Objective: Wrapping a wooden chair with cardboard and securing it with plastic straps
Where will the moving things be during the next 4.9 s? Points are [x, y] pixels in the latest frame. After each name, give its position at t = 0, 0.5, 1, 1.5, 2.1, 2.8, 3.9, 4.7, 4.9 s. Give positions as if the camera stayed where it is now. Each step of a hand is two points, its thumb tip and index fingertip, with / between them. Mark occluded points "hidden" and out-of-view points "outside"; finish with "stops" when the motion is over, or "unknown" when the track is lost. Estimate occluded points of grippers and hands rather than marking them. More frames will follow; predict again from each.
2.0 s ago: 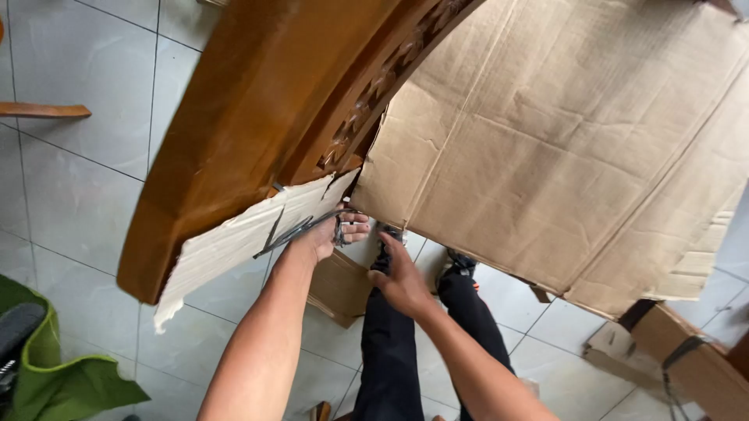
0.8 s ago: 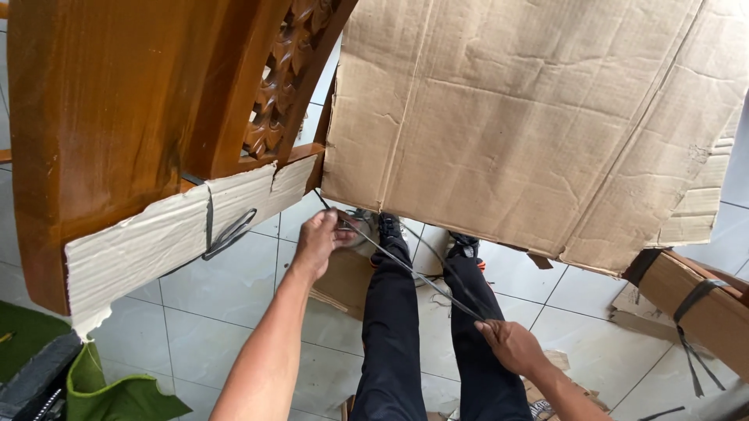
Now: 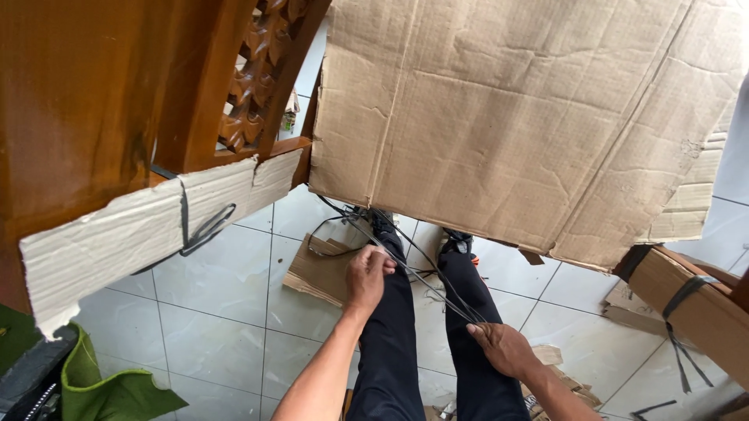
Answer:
long black plastic strap: [398, 261] [406, 262] [397, 260] [398, 257] [397, 251] [375, 235] [452, 286] [554, 368] [556, 376]
left hand: [381, 251]/[391, 259] [358, 253]/[363, 244] [372, 267]/[380, 274] [376, 285]/[376, 284] [396, 253]/[407, 261] [384, 244]/[391, 229] [497, 321]/[495, 321] [581, 385]/[574, 384] [581, 396]/[571, 391]
right hand: [470, 324]/[488, 351] [470, 325]/[488, 352] [473, 321]/[486, 351] [477, 316]/[487, 342] [489, 295]/[494, 316] [426, 273]/[424, 277] [512, 323]/[508, 321] outside outside

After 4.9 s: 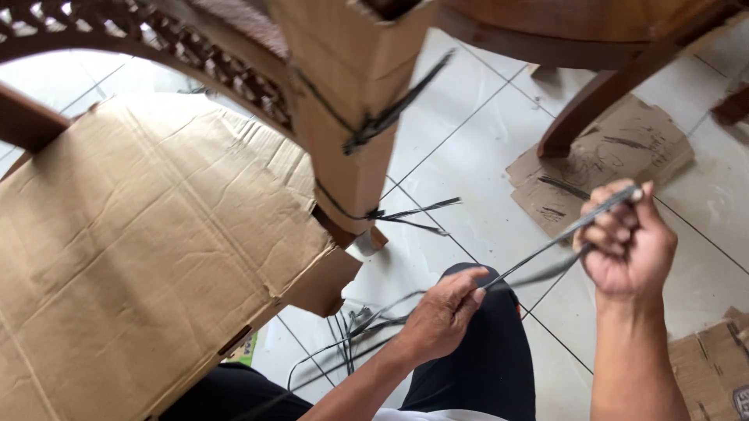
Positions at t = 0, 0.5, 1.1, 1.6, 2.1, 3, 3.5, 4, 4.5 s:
long black plastic strap: [404, 322] [427, 317] [409, 308] [424, 315] [507, 243] [515, 230] [507, 229] [503, 231] [417, 250]
left hand: [482, 296]/[470, 308] [509, 287]/[499, 295] [545, 286]/[547, 305] [547, 281]/[541, 304] [508, 259]/[504, 274] [541, 246]/[548, 243] [532, 241]/[537, 250] [495, 264]/[495, 246] [270, 269]/[287, 257]
right hand: [642, 184]/[638, 200] [724, 155]/[694, 177] [701, 170]/[688, 179] [670, 168]/[653, 174] [525, 267]/[497, 248] [523, 264]/[507, 247] [522, 259]/[512, 265] [511, 235]/[498, 238] [438, 171]/[435, 173]

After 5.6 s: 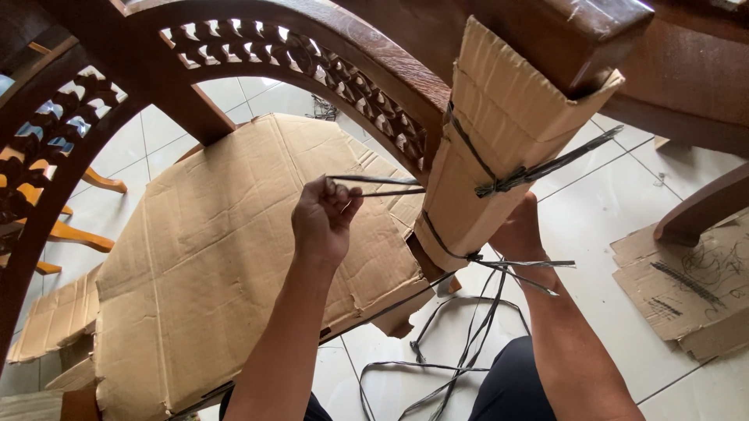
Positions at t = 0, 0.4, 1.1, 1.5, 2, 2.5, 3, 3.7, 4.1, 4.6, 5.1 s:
long black plastic strap: [474, 316] [457, 312] [309, 225] [267, 229] [224, 258] [191, 269] [195, 271] [170, 286] [171, 289] [179, 292] [176, 283]
left hand: [318, 178]/[323, 192] [284, 222]/[290, 242] [176, 235]/[173, 247] [121, 235]/[136, 253] [84, 278]/[101, 283] [97, 299]/[112, 299] [91, 300]/[107, 303] [107, 279]/[124, 280] [96, 284]/[116, 275] [97, 296]/[117, 295] [91, 292]/[112, 299]
right hand: [480, 199]/[481, 208] [498, 212]/[495, 211] [478, 236]/[492, 234] [354, 287]/[347, 267] [261, 255]/[264, 254] [215, 267]/[211, 271] [212, 256]/[199, 261] [183, 283]/[189, 285] [185, 290]/[186, 291] [121, 313]/[100, 289] [111, 310]/[116, 303]

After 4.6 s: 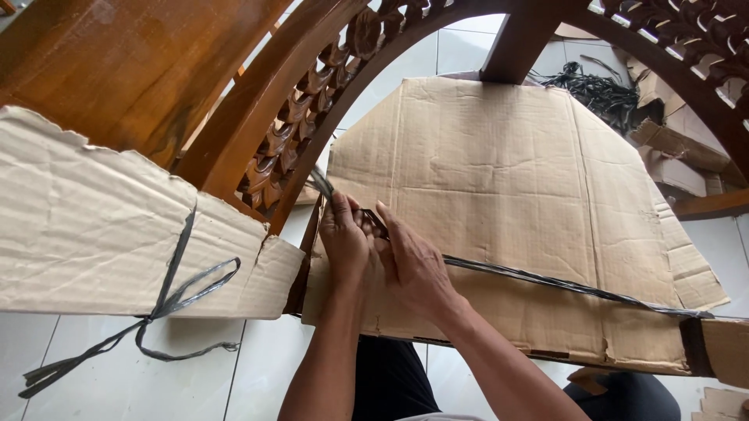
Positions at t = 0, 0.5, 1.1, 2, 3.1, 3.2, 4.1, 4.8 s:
long black plastic strap: [451, 261] [445, 245] [429, 246] [309, 268] outside outside [267, 399] [305, 389]
left hand: [333, 190]/[354, 204] [348, 190]/[366, 213] [355, 246]/[341, 228] [247, 342]/[180, 322] outside outside outside outside
right hand: [382, 241]/[376, 201] [351, 220]/[351, 212] [349, 233]/[340, 221] [355, 277]/[361, 272] [324, 329]/[316, 313] [322, 405]/[297, 397] outside [309, 397]/[307, 402]

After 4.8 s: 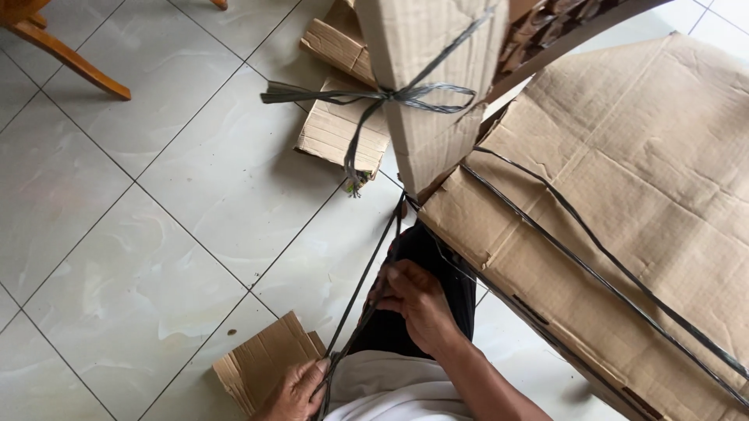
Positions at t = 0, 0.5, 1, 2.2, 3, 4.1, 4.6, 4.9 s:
long black plastic strap: [374, 267] [395, 280] [385, 282] [617, 349] [690, 325] outside outside outside
left hand: [321, 367]/[324, 386] [386, 377]/[372, 391] [411, 378]/[416, 390] [665, 376]/[674, 413] [712, 374]/[721, 318] outside outside outside
right hand: [391, 273]/[385, 276] outside outside outside/[681, 399] outside outside outside outside

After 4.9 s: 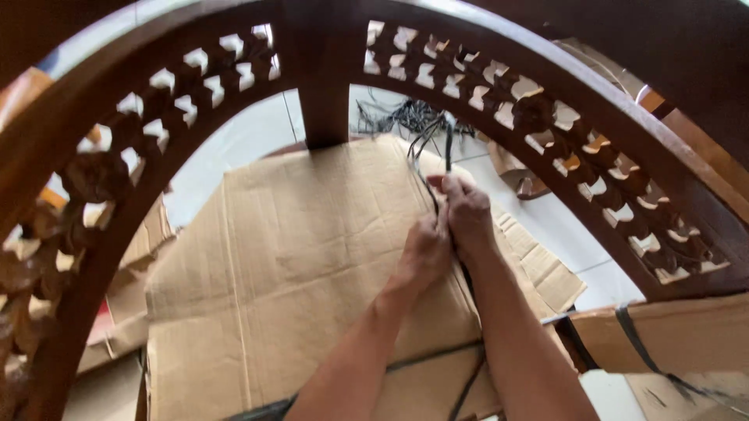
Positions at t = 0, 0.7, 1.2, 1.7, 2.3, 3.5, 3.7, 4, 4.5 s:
long black plastic strap: [456, 246] [427, 254] [422, 255] [423, 265] [404, 255] [394, 186] [390, 183] stops
left hand: [453, 203]/[461, 234] [414, 187]/[429, 201] [415, 183]/[429, 203] [410, 177]/[425, 184] [403, 172]/[398, 168] [288, 139]/[289, 142] [283, 128]/[283, 122] [290, 132]/[278, 115] [280, 122]/[288, 134]
right hand: [447, 174]/[432, 173] [434, 205]/[421, 196] [417, 207]/[405, 212] [414, 181]/[405, 200] [401, 141]/[393, 151] [382, 126]/[376, 128] [375, 129]/[368, 127] stops

